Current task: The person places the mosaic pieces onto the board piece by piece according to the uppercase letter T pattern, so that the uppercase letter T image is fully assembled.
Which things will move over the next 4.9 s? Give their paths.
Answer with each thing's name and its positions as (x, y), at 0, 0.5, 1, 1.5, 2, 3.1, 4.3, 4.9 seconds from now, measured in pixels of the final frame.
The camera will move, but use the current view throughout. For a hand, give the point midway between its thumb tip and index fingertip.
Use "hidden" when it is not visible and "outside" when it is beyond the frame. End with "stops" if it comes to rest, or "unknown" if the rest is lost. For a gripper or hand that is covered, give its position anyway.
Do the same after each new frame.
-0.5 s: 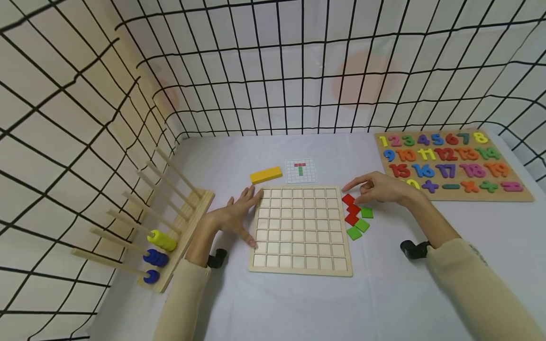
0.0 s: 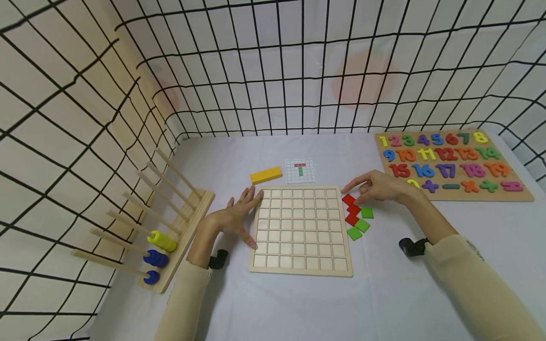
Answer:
red square tile: (348, 200) (349, 200) (351, 198) (355, 197) (339, 196) (309, 202) stops
right hand: (352, 198) (352, 198) (357, 198) (360, 197) (344, 197) (314, 204) (313, 203) (324, 197)

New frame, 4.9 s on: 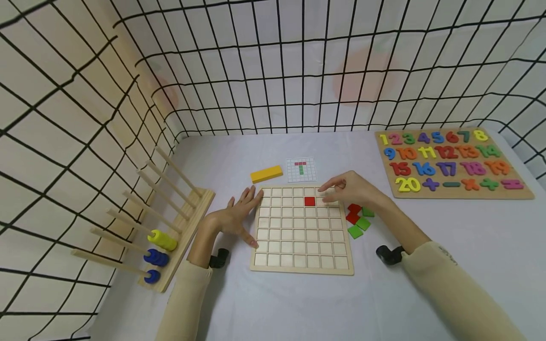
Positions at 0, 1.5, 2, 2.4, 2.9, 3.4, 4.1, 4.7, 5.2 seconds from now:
red square tile: (354, 208) (355, 208) (353, 204) (354, 203) (342, 194) (303, 199) (299, 201) stops
right hand: (324, 196) (358, 208) (357, 205) (359, 203) (347, 194) (309, 200) (304, 203) (302, 203) (304, 198)

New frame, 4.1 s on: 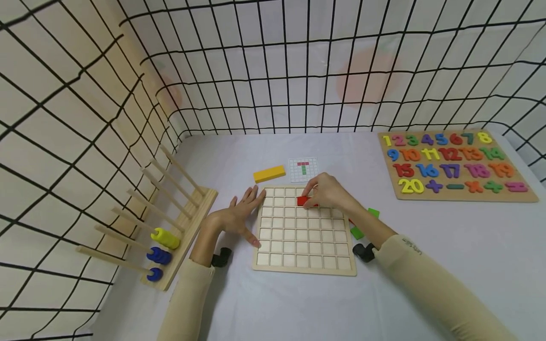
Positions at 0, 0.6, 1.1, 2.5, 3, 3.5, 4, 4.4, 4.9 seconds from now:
red square tile: (355, 219) (355, 219) (355, 219) (353, 217) (358, 211) (358, 212) (356, 209) (338, 197) (300, 197)
right hand: (307, 204) (305, 203) (306, 198) (355, 217) (358, 211) (362, 212) (363, 211) (343, 199) (306, 198)

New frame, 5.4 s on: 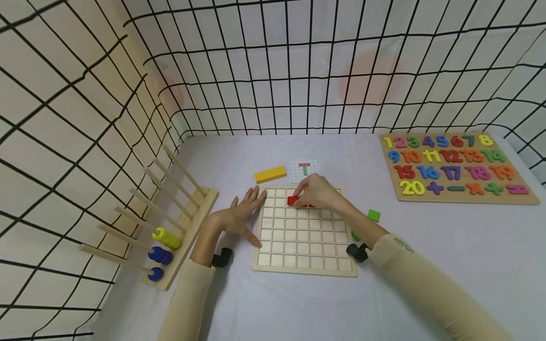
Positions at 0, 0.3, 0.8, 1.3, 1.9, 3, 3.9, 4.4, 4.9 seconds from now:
green square tile: (374, 216) (374, 216) (374, 216) (374, 216) (374, 216) (374, 216) (373, 214) (373, 210) (345, 204)
right hand: (297, 203) (297, 202) (296, 204) (295, 204) (330, 194) (378, 215) (378, 215) (377, 210) (350, 204)

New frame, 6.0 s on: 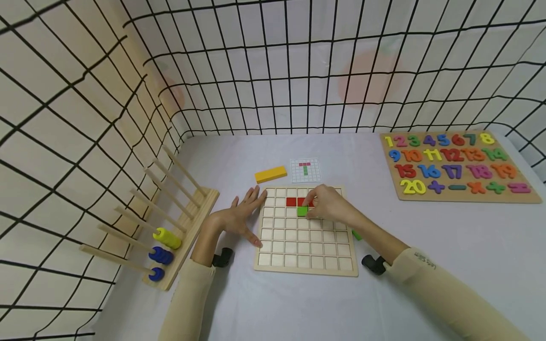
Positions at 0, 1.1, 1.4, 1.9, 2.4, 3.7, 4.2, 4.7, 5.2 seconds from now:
green square tile: (370, 226) (370, 226) (370, 226) (370, 226) (370, 226) (354, 213) (316, 216) (304, 220) (303, 222)
right hand: (308, 213) (308, 214) (322, 204) (365, 212) (374, 227) (359, 214) (320, 218) (309, 224) (308, 226)

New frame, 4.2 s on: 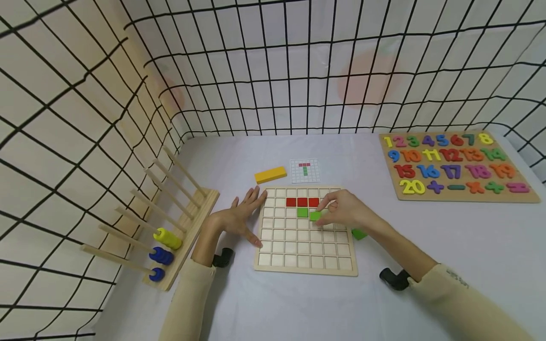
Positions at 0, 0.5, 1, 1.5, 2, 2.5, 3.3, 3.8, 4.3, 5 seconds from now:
green square tile: (316, 216) (304, 220) stops
right hand: (320, 218) (309, 224) (308, 226) (307, 226) (307, 226) (312, 219) (367, 224) (368, 229) stops

